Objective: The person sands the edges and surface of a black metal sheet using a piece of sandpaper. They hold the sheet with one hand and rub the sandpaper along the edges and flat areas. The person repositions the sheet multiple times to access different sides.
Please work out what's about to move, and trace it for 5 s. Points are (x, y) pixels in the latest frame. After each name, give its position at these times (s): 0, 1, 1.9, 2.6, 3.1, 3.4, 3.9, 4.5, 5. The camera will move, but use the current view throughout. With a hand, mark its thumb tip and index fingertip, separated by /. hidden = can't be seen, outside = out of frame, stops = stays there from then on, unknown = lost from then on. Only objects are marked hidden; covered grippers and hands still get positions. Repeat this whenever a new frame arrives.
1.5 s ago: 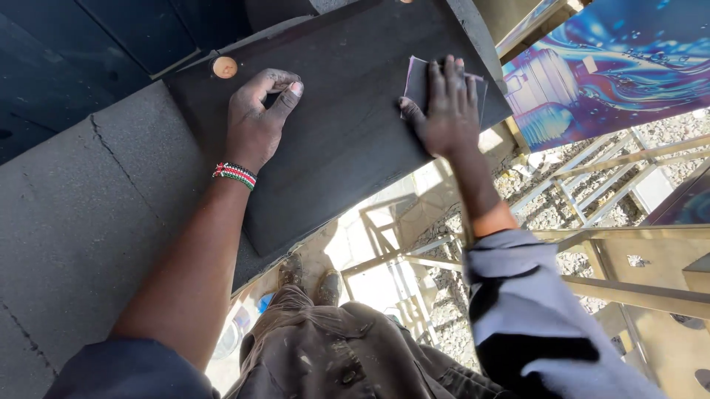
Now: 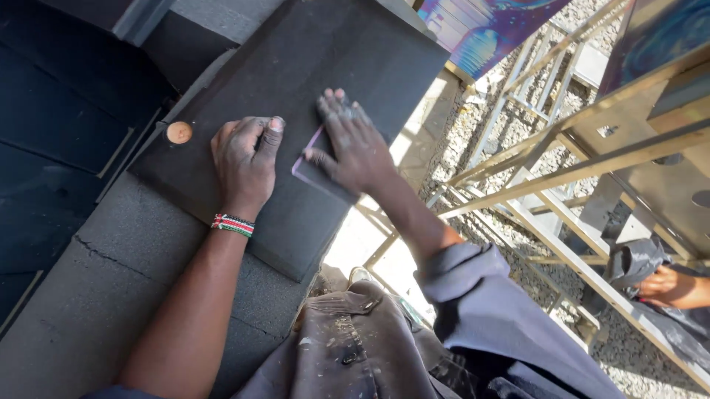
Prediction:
folded dark sandpaper with pink backing: (331, 161) (339, 143) (293, 226) (348, 111) (316, 191) (363, 105) (416, 61) (331, 140) (379, 135)
left hand: (277, 121)/(282, 130) (250, 130)/(276, 128) (203, 122)/(251, 113) (215, 131)/(257, 127) (216, 119)/(257, 118) (258, 122)/(281, 134) (263, 135)/(282, 136) (314, 155)/(301, 123) (368, 170)/(359, 130)
right hand: (301, 156)/(318, 99) (310, 140)/(340, 88) (247, 236)/(243, 187) (357, 92)/(375, 48) (270, 200)/(275, 147) (328, 101)/(357, 62) (380, 42)/(409, 13) (328, 101)/(324, 60) (385, 130)/(413, 120)

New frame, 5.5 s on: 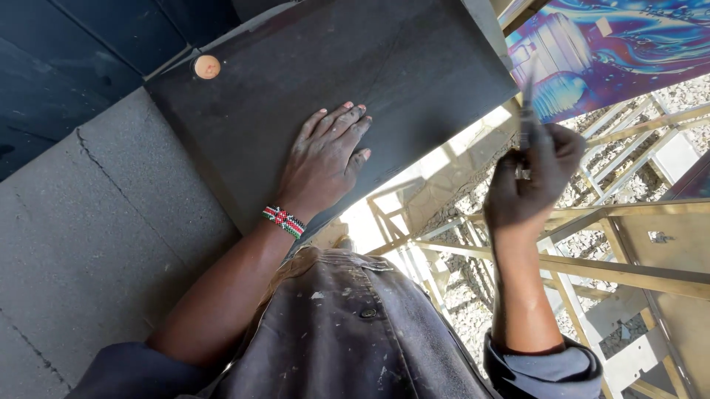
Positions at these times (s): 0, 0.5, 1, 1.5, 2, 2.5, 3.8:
folded dark sandpaper with pink backing: (527, 105) (397, 181) (431, 148) (388, 199) (437, 185) (374, 189) (396, 207)
left hand: (369, 153)/(369, 119) (357, 142)/(362, 122) (353, 134)/(359, 120) (356, 130)/(363, 119) (357, 134)/(360, 127) (370, 153)/(367, 152) (363, 154)/(363, 154)
right hand: (526, 147)/(521, 115) (398, 211)/(374, 198) (434, 173)/(418, 169) (389, 220)/(366, 209) (443, 175)/(432, 165) (381, 184)/(388, 179) (377, 176)/(397, 182)

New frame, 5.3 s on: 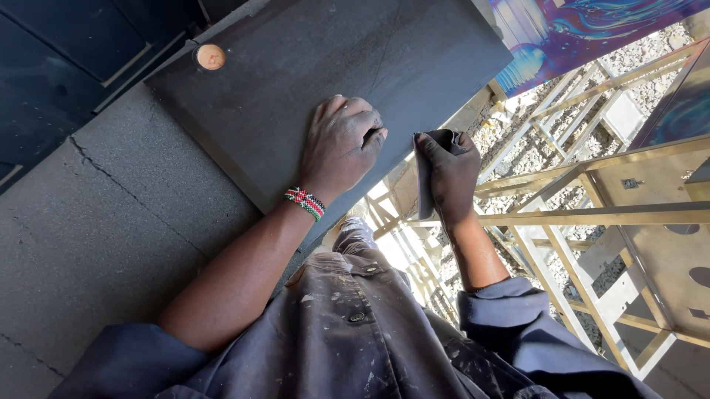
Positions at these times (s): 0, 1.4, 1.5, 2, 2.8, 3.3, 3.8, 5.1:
folded dark sandpaper with pink backing: (429, 166) (399, 132) (394, 130) (323, 183) (483, 48) (461, 58) (487, 47) (392, 87)
left hand: (382, 131)/(379, 131) (320, 79)/(336, 78) (324, 80)/(341, 82) (329, 50)/(329, 46) (318, 54)/(330, 57) (325, 66)/(333, 62) (349, 88)/(343, 79) (302, 44)/(327, 45)
right hand: (415, 133)/(433, 144) (349, 173)/(368, 117) (368, 156)/(357, 126) (271, 219)/(274, 160) (448, 18)/outside (425, 36)/(460, 6) (460, 28)/(493, 33) (362, 115)/(365, 94)

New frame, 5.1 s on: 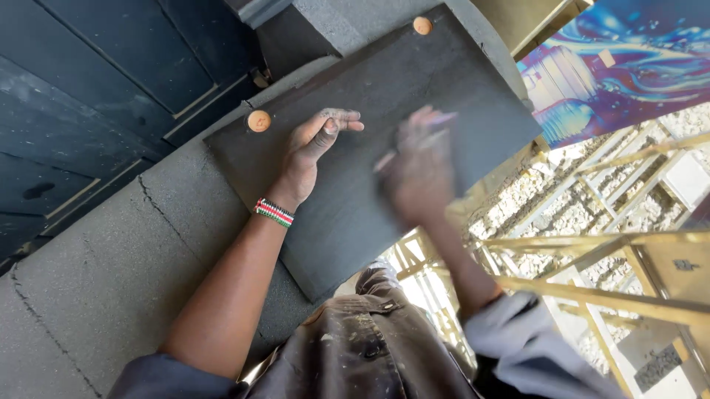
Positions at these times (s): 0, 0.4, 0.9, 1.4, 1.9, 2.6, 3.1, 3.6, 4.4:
folded dark sandpaper with pink backing: (419, 150) (509, 121) (500, 105) (449, 114) (353, 218) (304, 207) (313, 240) (323, 253) (318, 247)
left hand: (335, 120)/(359, 116) (342, 132)/(359, 128) (336, 125)/(358, 126) (321, 116)/(348, 113) (226, 130)/(229, 123) (121, 103)/(201, 110) (112, 109)/(183, 137) (217, 117)/(208, 109) (255, 131)/(255, 129)
right hand: (388, 173)/(394, 153) (467, 96)/(505, 71) (502, 90)/(533, 76) (456, 135)/(456, 109) (335, 245)/(334, 214) (284, 244)/(275, 203) (290, 294)/(287, 233) (297, 314)/(301, 247) (303, 276)/(311, 226)

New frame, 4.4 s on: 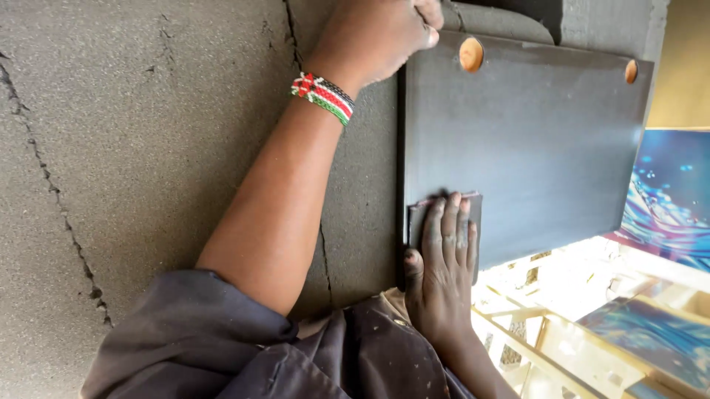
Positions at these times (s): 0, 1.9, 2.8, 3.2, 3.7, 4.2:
folded dark sandpaper with pink backing: (444, 235) (583, 91) (595, 87) (465, 138) (468, 149) (457, 138)
left hand: (427, 42)/(431, 41) outside outside (419, 20)/(422, 27) outside/(392, 13) outside/(395, 15)
right hand: (412, 254)/(437, 203) (546, 77)/(567, 49) (568, 82)/(588, 70) (442, 169)/(450, 160) (460, 197)/(471, 137) (452, 187)/(466, 165)

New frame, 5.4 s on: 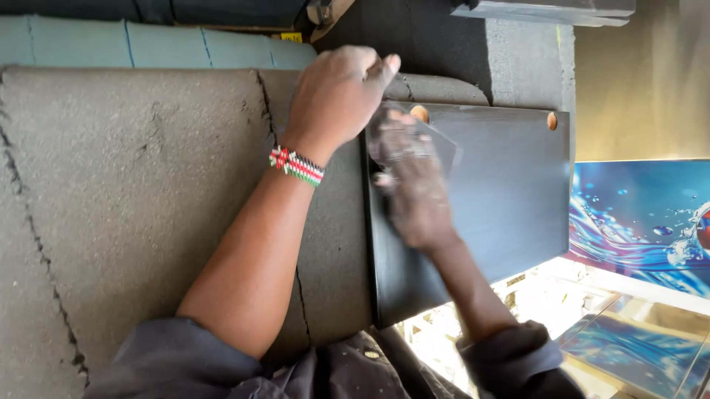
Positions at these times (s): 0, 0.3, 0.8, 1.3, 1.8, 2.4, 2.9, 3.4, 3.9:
folded dark sandpaper with pink backing: (414, 146) (452, 141) (527, 135) (543, 140) (449, 144) (437, 145) (497, 150) (413, 165) (395, 252)
left hand: (395, 53)/(367, 88) (431, 79)/(427, 84) (450, 96)/(443, 90) (469, 113)/(443, 70) (444, 101)/(436, 59) (364, 36)/(408, 34) (375, 84)/(376, 68) (362, 42)/(368, 34) (387, 66)/(384, 70)
right hand: (398, 161)/(399, 116) (427, 153)/(425, 114) (491, 125)/(516, 93) (507, 124)/(530, 108) (444, 141)/(458, 110) (400, 156)/(429, 118) (454, 132)/(473, 102) (372, 157)/(379, 109) (346, 270)/(368, 218)

